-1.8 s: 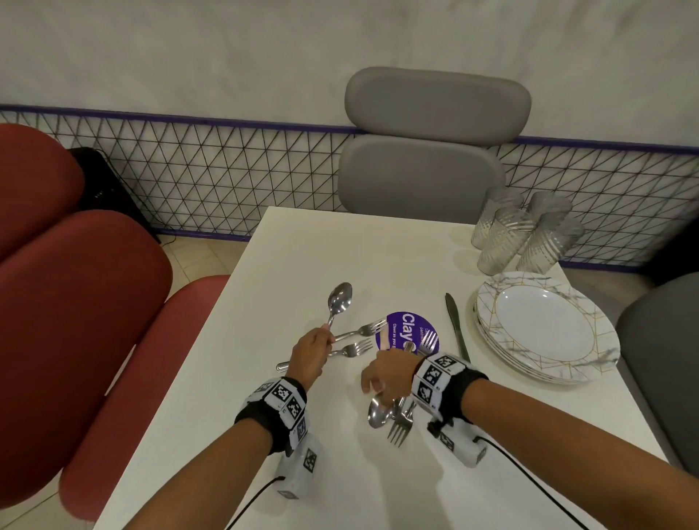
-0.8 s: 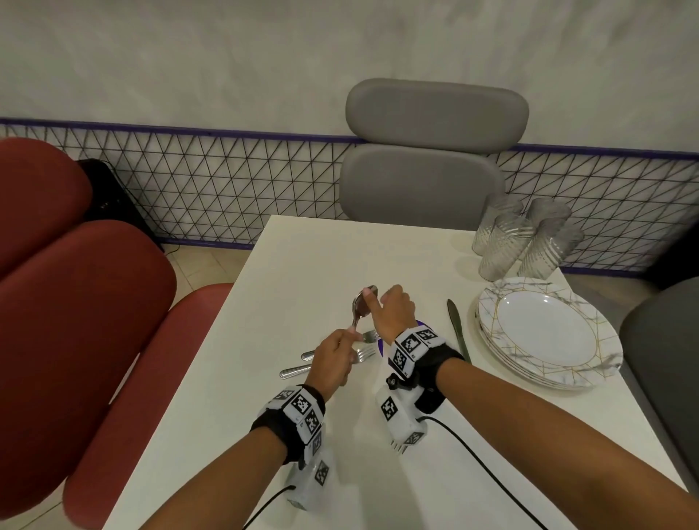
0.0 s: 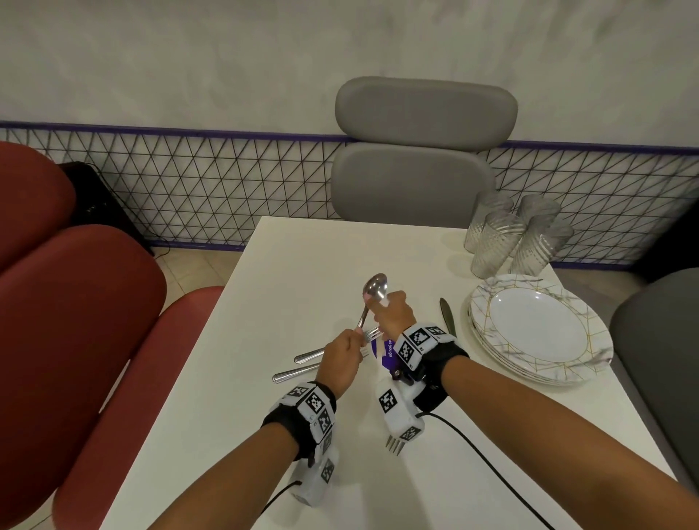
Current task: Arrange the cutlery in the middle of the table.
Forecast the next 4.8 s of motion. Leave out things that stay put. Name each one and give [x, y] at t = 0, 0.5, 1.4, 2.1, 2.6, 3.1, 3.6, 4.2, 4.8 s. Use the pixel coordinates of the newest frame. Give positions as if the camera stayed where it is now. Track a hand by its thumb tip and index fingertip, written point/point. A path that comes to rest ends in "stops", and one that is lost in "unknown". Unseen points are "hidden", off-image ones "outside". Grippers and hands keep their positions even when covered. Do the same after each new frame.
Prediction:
bunch of silver spoons: [366, 310] [430, 305] [436, 319] [417, 317] stops
bunch of silver forks: hidden [405, 392] [374, 375] [370, 369] [299, 338] [319, 335] [315, 337] [319, 340] [285, 330]
silver fork: [399, 437] [399, 437] [382, 366] [379, 368] [357, 396] [317, 342] hidden hidden hidden
left hand: [357, 324]/[366, 343] [421, 345]/[414, 351] [375, 370]/[377, 358] [364, 361]/[370, 349] [294, 344]/[302, 338] [317, 333]/[327, 337] [311, 329]/[323, 334] [321, 337]/[333, 339] [284, 333]/[298, 334]
right hand: [363, 292]/[377, 302] [406, 324]/[415, 335] [433, 346]/[439, 346] [406, 338]/[404, 331] [359, 388]/[356, 389] [313, 327]/[320, 333] [314, 321]/[319, 321] [323, 319]/[330, 334] [359, 328]/[355, 329]

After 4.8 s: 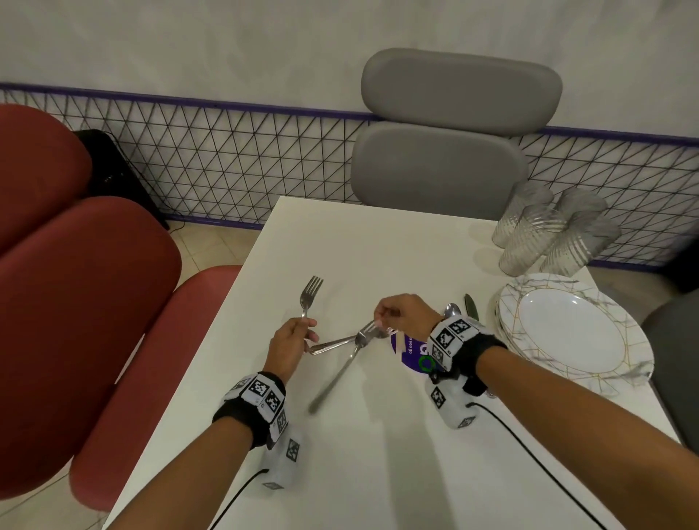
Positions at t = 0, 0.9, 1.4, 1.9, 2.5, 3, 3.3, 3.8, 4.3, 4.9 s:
bunch of silver forks: [303, 319] [334, 329] [312, 320] [332, 326] [371, 332] [376, 322] [387, 313] [418, 335] [426, 342] [425, 342]
left hand: [302, 322]/[317, 325] [335, 327]/[339, 347] [306, 320]/[319, 322] [324, 329]/[336, 334] [367, 331]/[376, 347] [373, 328]/[379, 339] [373, 328]/[376, 352] [422, 354]/[420, 362] [392, 357]/[392, 367] [355, 342]/[366, 347]
right hand: [381, 323]/[377, 324] [383, 288]/[385, 297] [374, 338]/[387, 330] [358, 324]/[356, 318] [392, 307]/[375, 300] [390, 301]/[387, 291] [404, 290]/[415, 274] [412, 334]/[416, 343] [425, 338]/[428, 339] [424, 351]/[428, 343]

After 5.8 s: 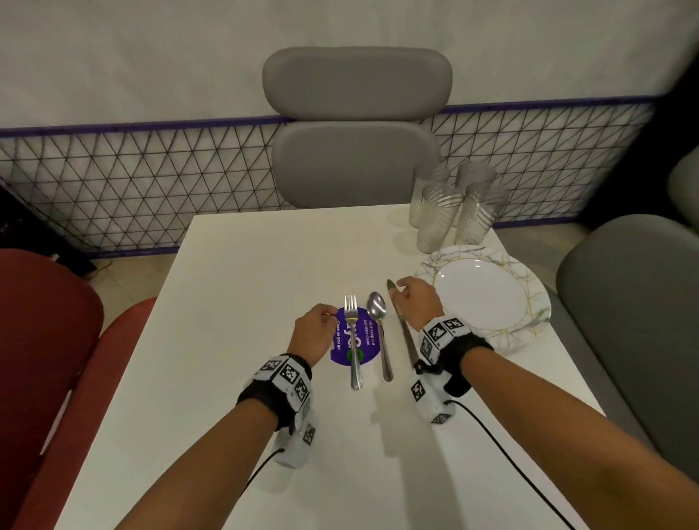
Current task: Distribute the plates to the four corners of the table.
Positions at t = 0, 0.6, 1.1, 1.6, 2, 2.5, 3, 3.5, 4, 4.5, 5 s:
white gold-patterned plate: [483, 295] [479, 294] [488, 308] [490, 330] [490, 342] [487, 349] [484, 345] [487, 343] [495, 342] stops
white gold-patterned plate: hidden hidden hidden [418, 334] [311, 329] [312, 329] [315, 325] [313, 332] [327, 367] [373, 422] [364, 526]
white gold-patterned plate: hidden hidden hidden hidden hidden hidden hidden hidden hidden [215, 407] [152, 417]
left hand: [328, 317]/[336, 311] [432, 282]/[422, 266] [440, 270]/[421, 286] [358, 299]/[351, 309] [242, 312]/[240, 321] [242, 310]/[240, 319] [243, 303]/[243, 310] [242, 314]/[236, 322] [250, 350]/[249, 360] [120, 417]/[142, 417] [33, 441]/[52, 449]
right hand: [393, 287]/[391, 291] [513, 281]/[534, 268] [523, 313]/[543, 306] [559, 317]/[554, 316] [562, 346]/[560, 351] [541, 372]/[563, 359] [539, 363]/[559, 352] [548, 357]/[583, 346] [398, 350]/[410, 344] [445, 389]/[436, 389] [412, 433]/[405, 431]

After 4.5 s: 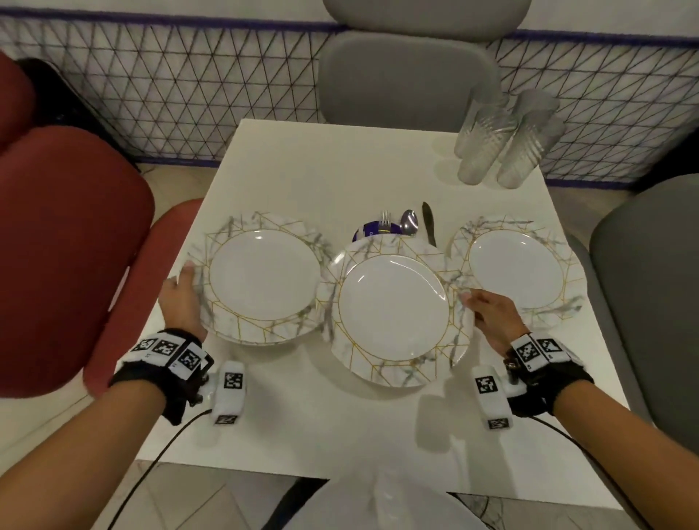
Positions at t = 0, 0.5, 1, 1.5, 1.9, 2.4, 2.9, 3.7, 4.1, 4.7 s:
white gold-patterned plate: [394, 309] [375, 382] [374, 389] stops
white gold-patterned plate: [263, 275] [215, 271] [224, 272] [224, 271] [244, 266] [250, 254] [269, 231] [245, 233] [246, 231] [248, 226]
white gold-patterned plate: hidden hidden hidden hidden hidden hidden [111, 252] [80, 257] [77, 260] [150, 236]
left hand: [190, 264]/[206, 271] [128, 266]/[141, 276] [140, 270]/[144, 276] [147, 267]/[150, 275] [167, 262]/[165, 268] [172, 242]/[162, 260] [27, 255]/[42, 270] outside outside [71, 237]/[83, 247]
right hand: [462, 297]/[453, 297] [426, 327]/[419, 326] [420, 330]/[413, 330] [418, 332]/[416, 325] [383, 276]/[379, 279] [313, 255]/[320, 263] [324, 237]/[337, 240] [289, 257]/[295, 256] [289, 256]/[293, 255] [306, 241]/[322, 242]

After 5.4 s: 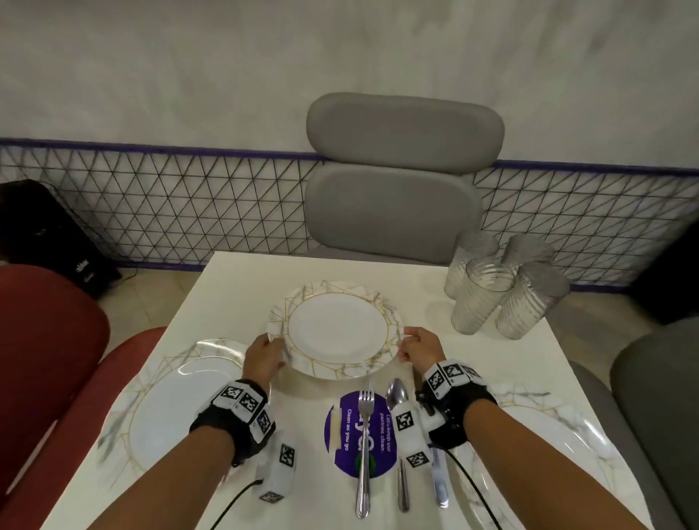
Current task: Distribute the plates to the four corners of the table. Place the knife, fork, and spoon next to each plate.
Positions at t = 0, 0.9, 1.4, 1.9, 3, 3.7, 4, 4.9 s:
white gold-patterned plate: [336, 329] [355, 305] stops
bunch of table knives: [436, 464] [436, 464] [436, 464] [436, 464] [436, 464] [436, 464] [424, 412] [399, 520]
left hand: [282, 341]/[285, 344] [303, 331]/[297, 315] [303, 331]/[296, 314] [284, 361]/[287, 350] outside [294, 495]/[302, 488] [342, 474]/[347, 464] [413, 497]/[413, 507]
right hand: [407, 348]/[403, 336] [412, 332]/[411, 315] [406, 327]/[409, 314] [441, 365]/[434, 350] outside [437, 436]/[438, 433] [428, 437]/[425, 430] outside

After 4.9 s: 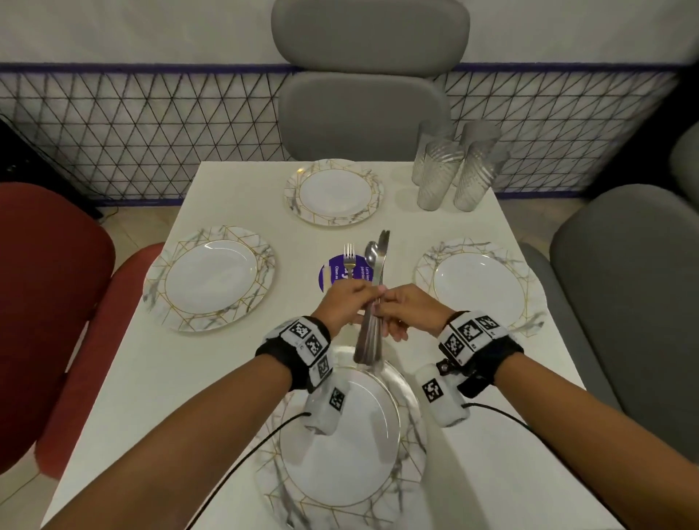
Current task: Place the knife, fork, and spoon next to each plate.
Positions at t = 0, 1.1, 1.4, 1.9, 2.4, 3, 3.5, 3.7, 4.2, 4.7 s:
bunch of table knives: [374, 301] [328, 322] [319, 327] [316, 330] [316, 331] [321, 326] [294, 329] [239, 344] [123, 329] [116, 319]
silver table knife: hidden [444, 440] [444, 440] [441, 447] [442, 449] [441, 455] stops
silver table knife: hidden hidden hidden hidden hidden hidden [306, 313] [262, 316] [184, 345] [181, 350]
left hand: [383, 286]/[384, 298] [338, 309]/[340, 315] [329, 315]/[331, 320] [325, 318]/[328, 323] [324, 319]/[328, 325] [331, 311]/[331, 320] [306, 315]/[308, 317] [249, 333]/[255, 340] [129, 342]/[132, 346] [118, 329]/[121, 343]
right hand: [371, 310]/[373, 321] [453, 463]/[459, 465] [444, 467]/[440, 403] [443, 482]/[437, 413] [444, 488]/[437, 415] [442, 401]/[440, 358] [312, 278]/[315, 286] [286, 276]/[286, 279] [238, 337]/[248, 351] [226, 349]/[251, 355]

